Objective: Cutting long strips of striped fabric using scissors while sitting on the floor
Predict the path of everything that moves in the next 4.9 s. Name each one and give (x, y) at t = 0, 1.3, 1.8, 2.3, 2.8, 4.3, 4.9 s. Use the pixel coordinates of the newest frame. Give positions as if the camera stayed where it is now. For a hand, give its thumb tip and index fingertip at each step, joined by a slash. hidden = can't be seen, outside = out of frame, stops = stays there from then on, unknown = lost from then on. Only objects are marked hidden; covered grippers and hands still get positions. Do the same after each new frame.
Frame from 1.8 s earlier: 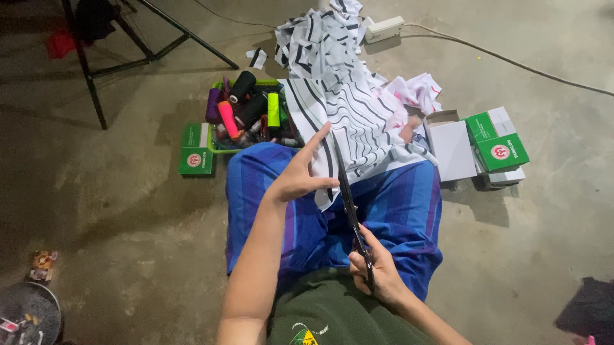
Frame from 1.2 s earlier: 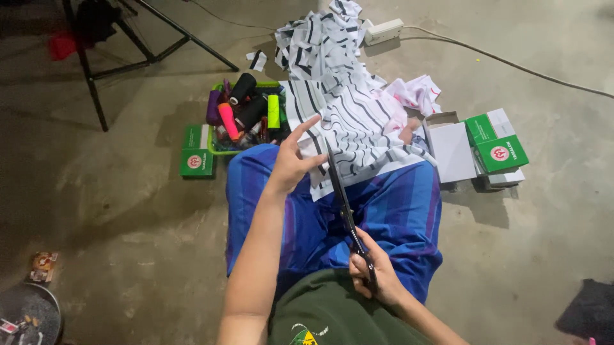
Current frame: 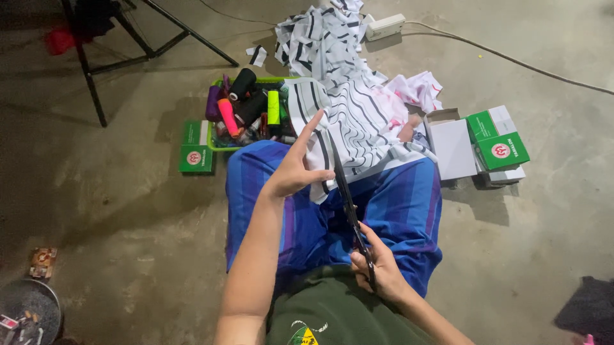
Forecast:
large black-handled scissors: (352, 215) (369, 231) (364, 228) stops
white fabric with black stripes: (351, 128) (348, 129) (346, 146) stops
left hand: (336, 173)/(323, 113) (356, 198)/(346, 160) (357, 224)/(374, 194) (335, 237)/(332, 209) (331, 219)/(331, 205) (322, 235)/(319, 198) (295, 206)/(303, 199)
right hand: (352, 255)/(353, 222) (387, 221)/(388, 191) (318, 234)/(320, 220) (345, 247)/(356, 240) (375, 239)/(365, 230) (339, 246)/(354, 248) (367, 192)/(376, 163)

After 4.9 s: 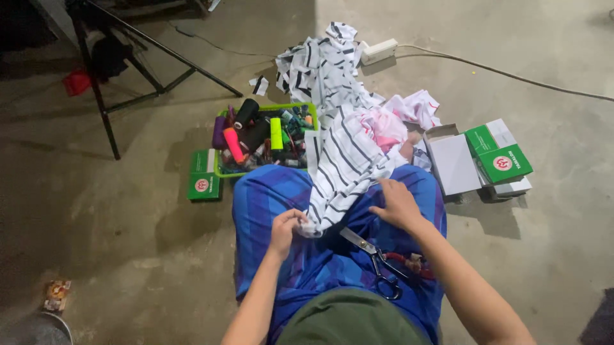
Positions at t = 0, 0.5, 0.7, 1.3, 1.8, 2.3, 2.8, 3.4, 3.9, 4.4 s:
large black-handled scissors: (370, 249) (370, 249) (365, 242) (350, 220) (327, 250) (347, 262) (347, 262) (337, 243) (310, 288) (341, 283)
white fabric with black stripes: (345, 165) (344, 154) (343, 164) (314, 164) (337, 166) (340, 179) (331, 176) (327, 181) (334, 173) (336, 183)
left hand: (299, 229)/(306, 222) (310, 171)/(315, 156) (325, 180)/(332, 165) (245, 131)/(243, 123) (322, 171)/(334, 161) (361, 231)/(373, 204) (315, 187)/(311, 155) (282, 174)/(284, 154) (335, 185)/(340, 165) (365, 280)/(364, 211)
right hand: (370, 211)/(376, 182) (342, 191)/(360, 185) (322, 228)/(332, 211) (343, 226)/(342, 210) (323, 256)/(319, 247) (338, 220)/(346, 201) (331, 216)/(340, 213) (328, 245)/(332, 240) (311, 288)/(306, 274) (351, 237)/(333, 231)

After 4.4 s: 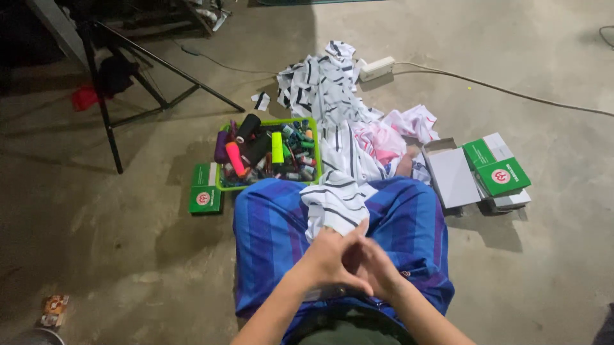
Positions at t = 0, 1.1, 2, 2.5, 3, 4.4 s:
white fabric with black stripes: (340, 190) (342, 197) (352, 201) stops
left hand: (367, 288)/(367, 219) (336, 261)/(329, 249) (300, 254)/(298, 263) (360, 259)/(359, 257) (343, 264)/(334, 267) (374, 322)/(379, 242)
right hand: (353, 244)/(336, 238) (373, 258)/(353, 246) (407, 233)/(401, 226) (360, 266)/(348, 238) (363, 260)/(355, 250) (344, 279)/(338, 250)

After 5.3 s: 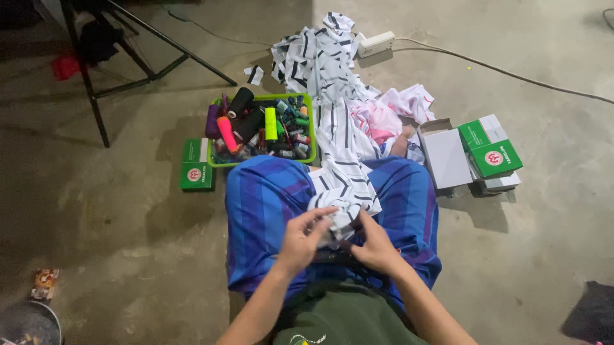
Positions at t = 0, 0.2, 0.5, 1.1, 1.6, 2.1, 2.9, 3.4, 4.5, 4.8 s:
white fabric with black stripes: (343, 174) (343, 176) (337, 190) (332, 200) (335, 194) (336, 195) (345, 178) (350, 216) (365, 148) (374, 165)
left hand: (330, 222)/(337, 208) (343, 232)/(346, 218) (271, 199)/(273, 193) (278, 202)/(284, 196) (325, 227)/(332, 229) (345, 249)/(337, 252) (359, 210)/(364, 215) (292, 227)/(299, 223) (315, 183)/(323, 176) (345, 208)/(338, 183)
right hand: (353, 241)/(352, 222) (358, 228)/(358, 210) (367, 239)/(364, 240) (367, 278)/(359, 265) (354, 250)/(349, 246) (358, 246)/(350, 235) (351, 232)/(359, 201) (427, 248)/(417, 238) (406, 221)/(409, 201) (339, 205)/(334, 206)

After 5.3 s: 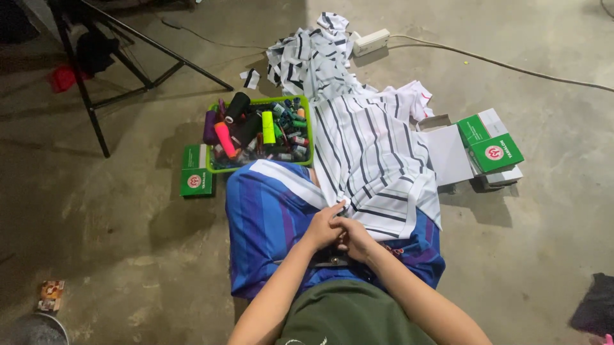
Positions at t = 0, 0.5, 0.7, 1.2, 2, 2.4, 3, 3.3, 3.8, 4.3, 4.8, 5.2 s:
large black-handled scissors: (341, 261) (341, 261) (343, 263) (343, 260) (350, 257) (398, 237) (364, 218) (352, 232) (349, 233) (344, 226) stops
left hand: (344, 227)/(346, 201) (333, 203)/(336, 207) (329, 199)/(324, 215) (321, 195)/(328, 199) (302, 194)/(320, 193) (302, 191)/(313, 177) (313, 177)/(316, 161) (316, 171)/(315, 150) (317, 173)/(315, 148) (325, 181)/(318, 149) (330, 187)/(322, 151) (330, 188)/(322, 151)
right hand: (331, 222)/(333, 225) (357, 251)/(357, 237) (349, 261)/(365, 263) (356, 267)/(352, 255) (385, 277)/(367, 254) (423, 273)/(412, 244) (379, 247)/(356, 232) (375, 257)/(347, 240) (369, 258)/(345, 252) (354, 253)/(340, 227) (353, 257)/(345, 231) (352, 258)/(348, 232)

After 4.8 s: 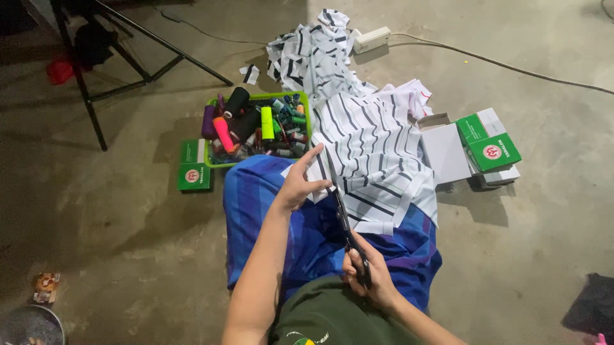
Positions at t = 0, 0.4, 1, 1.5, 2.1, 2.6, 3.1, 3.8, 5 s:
large black-handled scissors: (344, 220) (344, 221) (345, 221) (344, 222) (329, 231) (328, 237) (332, 233) (355, 213) (360, 213)
left hand: (331, 183)/(323, 147) (331, 184)/(323, 146) (326, 176)/(321, 146) (324, 170)/(323, 146) (302, 143)/(304, 136) (296, 141)/(317, 141) (290, 138)/(317, 137) (309, 155)/(308, 168) (316, 171)/(324, 166)
right hand: (352, 252)/(344, 226) (351, 254)/(347, 228) (353, 252)/(346, 227) (354, 253)/(347, 226) (341, 264)/(333, 238) (342, 268)/(332, 242) (362, 255)/(356, 267) (361, 245)/(357, 217) (375, 239)/(361, 219)

